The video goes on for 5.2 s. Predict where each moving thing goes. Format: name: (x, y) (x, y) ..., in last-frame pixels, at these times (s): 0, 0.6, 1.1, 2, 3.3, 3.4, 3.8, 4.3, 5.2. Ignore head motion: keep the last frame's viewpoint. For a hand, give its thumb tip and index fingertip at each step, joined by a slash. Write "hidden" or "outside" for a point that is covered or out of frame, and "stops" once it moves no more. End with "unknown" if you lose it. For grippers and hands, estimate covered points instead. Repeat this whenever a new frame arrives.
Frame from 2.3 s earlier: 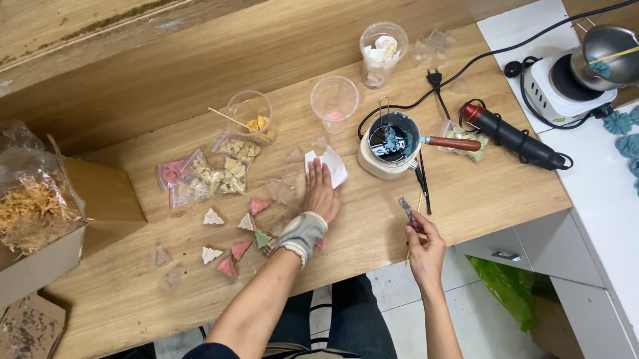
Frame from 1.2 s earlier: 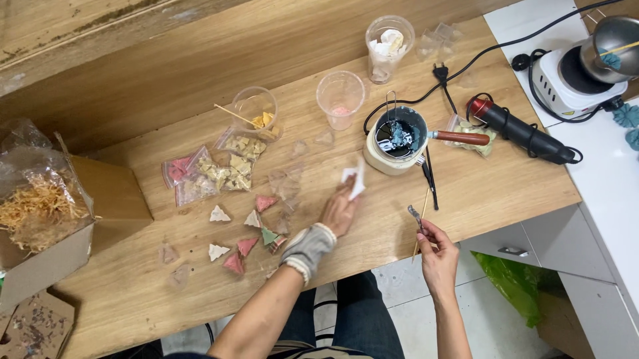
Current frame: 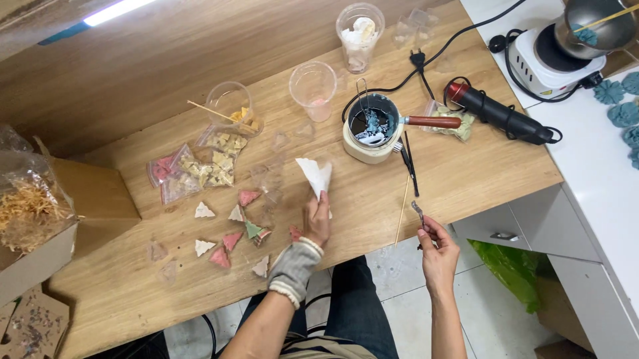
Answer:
white paper tissue: (316, 177) (370, 176) (383, 181) (356, 191) (375, 197) (371, 194) (361, 198) (369, 206) (376, 213)
flat metal wick holder: (419, 214) (427, 214) (446, 183) (445, 192) stops
left hand: (323, 192)/(330, 192) (374, 203)/(378, 175) (381, 202)/(392, 187) (362, 216)/(355, 191) (360, 215)/(363, 187) (358, 212)/(362, 192) (337, 199)/(346, 175) (275, 242)/(290, 225) (273, 258)/(278, 243)
right hand: (419, 231)/(421, 219) (426, 231)/(428, 218) (445, 192)/(453, 183) (406, 231)/(408, 229) (370, 216)/(370, 189) (365, 217)/(364, 190) (364, 206)/(358, 194) (383, 223)/(364, 203) (374, 222)/(375, 208)

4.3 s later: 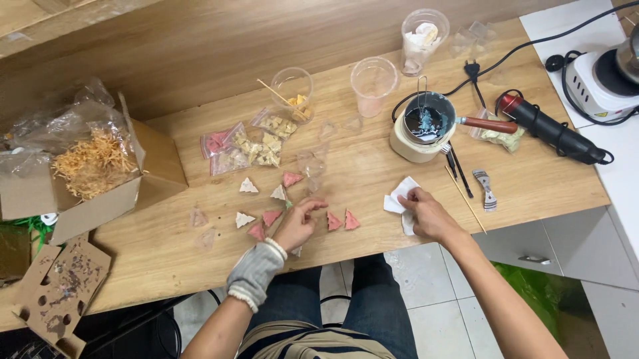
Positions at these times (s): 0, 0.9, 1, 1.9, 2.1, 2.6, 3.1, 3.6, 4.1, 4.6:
white paper tissue: (402, 200) (407, 210) (397, 204) (416, 189) (415, 206) (361, 179) (367, 162) (394, 168) (400, 185) (411, 193)
left hand: (310, 221)/(326, 207) (305, 237)/(310, 224) (305, 240)/(310, 226) (314, 250)/(318, 239) (328, 252)/(332, 241) (310, 251)/(316, 241) (301, 242)/(306, 231) (302, 244)/(306, 235) (313, 245)/(318, 235) (307, 243)/(313, 233)
right hand: (414, 219)/(397, 197) (404, 219)/(407, 205) (388, 210)/(400, 197) (414, 188)/(411, 187) (414, 206)/(417, 204) (362, 182)/(364, 174) (367, 169)/(367, 160) (394, 168)/(393, 164) (401, 190)/(404, 184) (410, 192)/(405, 188)

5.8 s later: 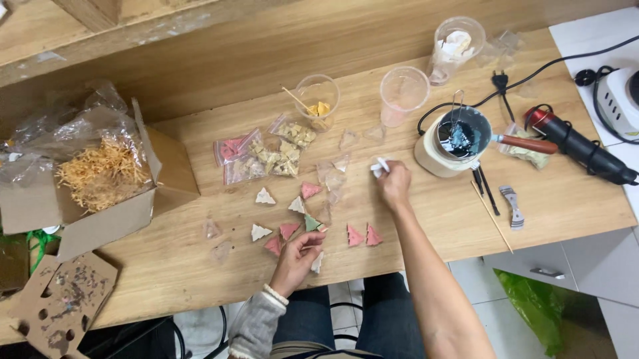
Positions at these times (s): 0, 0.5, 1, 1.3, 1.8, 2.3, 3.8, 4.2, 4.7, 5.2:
white paper tissue: (380, 168) (469, 125) (485, 100) (516, 114) (448, 204) (419, 254) (411, 258) (414, 276) outside (449, 358)
left hand: (319, 248)/(323, 238) (416, 147)/(426, 136) (432, 119)/(443, 104) (473, 142)/(476, 104) (446, 204)/(450, 194) (424, 255)/(428, 243) (402, 241)/(412, 220) (405, 261)/(403, 236) (459, 355)/(480, 345) (461, 353)/(475, 342)
right hand: (386, 168)/(385, 161) (484, 112)/(483, 110) (496, 107)/(491, 99) (522, 118)/(518, 98) (481, 205)/(483, 180) (439, 251)/(441, 242) outside outside outside (475, 342)/(528, 349)

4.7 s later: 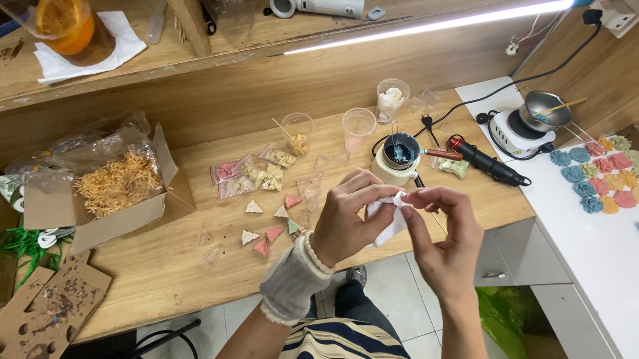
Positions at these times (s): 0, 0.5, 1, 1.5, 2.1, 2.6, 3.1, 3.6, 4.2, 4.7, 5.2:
white paper tissue: (388, 216) (387, 212) (371, 213) (355, 202) (319, 209) (356, 200) (380, 215) (363, 210) (335, 222) (375, 222) (407, 168)
left hand: (391, 206)/(398, 192) (393, 211)/(397, 196) (374, 204)/(376, 194) (348, 189)/(352, 184) (281, 194)/(324, 194) (312, 199)/(342, 169) (368, 212)/(382, 186) (360, 218)/(365, 203) (329, 224)/(328, 216) (360, 217)/(357, 198) (371, 169)/(367, 147)
right hand: (405, 209)/(427, 191) (400, 206)/(418, 187) (395, 217)/(415, 190) (490, 202)/(434, 166) (421, 226)/(427, 214) (486, 224)/(465, 226) (380, 220)/(392, 200) (366, 219)/(368, 212) (335, 233)/(331, 218) (378, 225)/(380, 216) (409, 171)/(408, 164)

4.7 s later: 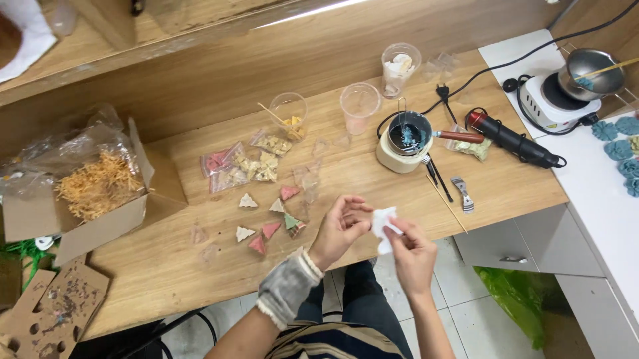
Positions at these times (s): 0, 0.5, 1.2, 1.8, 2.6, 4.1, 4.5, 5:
white paper tissue: (385, 228) (425, 153) (400, 163) (383, 166) (374, 145) (392, 179) (410, 194) (391, 217)
left hand: (367, 225)/(364, 202) (382, 157)/(377, 130) (385, 154)/(380, 134) (375, 147)/(374, 136) (373, 151)/(376, 136) (390, 189)/(393, 175) (403, 202)/(413, 189) (385, 214)/(394, 213)
right hand: (389, 232)/(391, 221) (427, 158)/(427, 149) (401, 167)/(407, 150) (390, 170)/(391, 156) (451, 179)/(448, 170) (430, 214)/(439, 200) (433, 223)/(437, 212) (414, 220)/(404, 214)

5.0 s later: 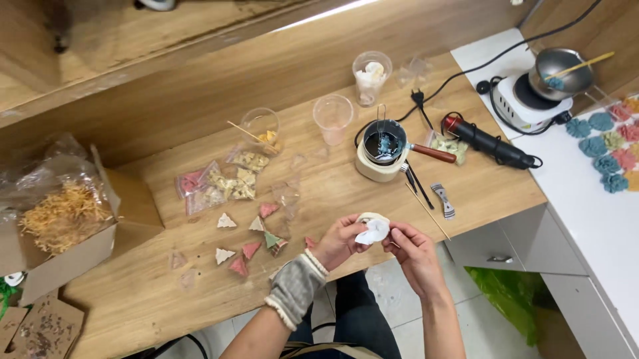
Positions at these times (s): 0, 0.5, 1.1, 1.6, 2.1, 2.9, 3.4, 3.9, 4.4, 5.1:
white paper tissue: (372, 229) (294, 286) (260, 274) (326, 165) (359, 223) (343, 229) (314, 208) (317, 219) (330, 215) (360, 249)
pink tree-shaped wax piece: (327, 239) (327, 239) (327, 239) (327, 239) (327, 239) (327, 239) (327, 239) (323, 236) (357, 222) (392, 218)
left hand: (366, 226)/(376, 224) (283, 294)/(292, 289) (257, 272)/(258, 275) (324, 165)/(324, 161) (351, 229)/(358, 224) (345, 230)/(342, 229) (309, 209)/(309, 208) (310, 225)/(312, 221) (327, 218)/(329, 214) (357, 247)/(359, 243)
right hand: (397, 232)/(386, 225) (300, 285)/(301, 279) (329, 314)/(320, 299) (414, 300)/(412, 290) (418, 258)/(414, 250) (421, 283)/(415, 274) (401, 279)/(397, 270) (324, 242)/(327, 230) (353, 226)/(361, 208) (391, 230)/(396, 213)

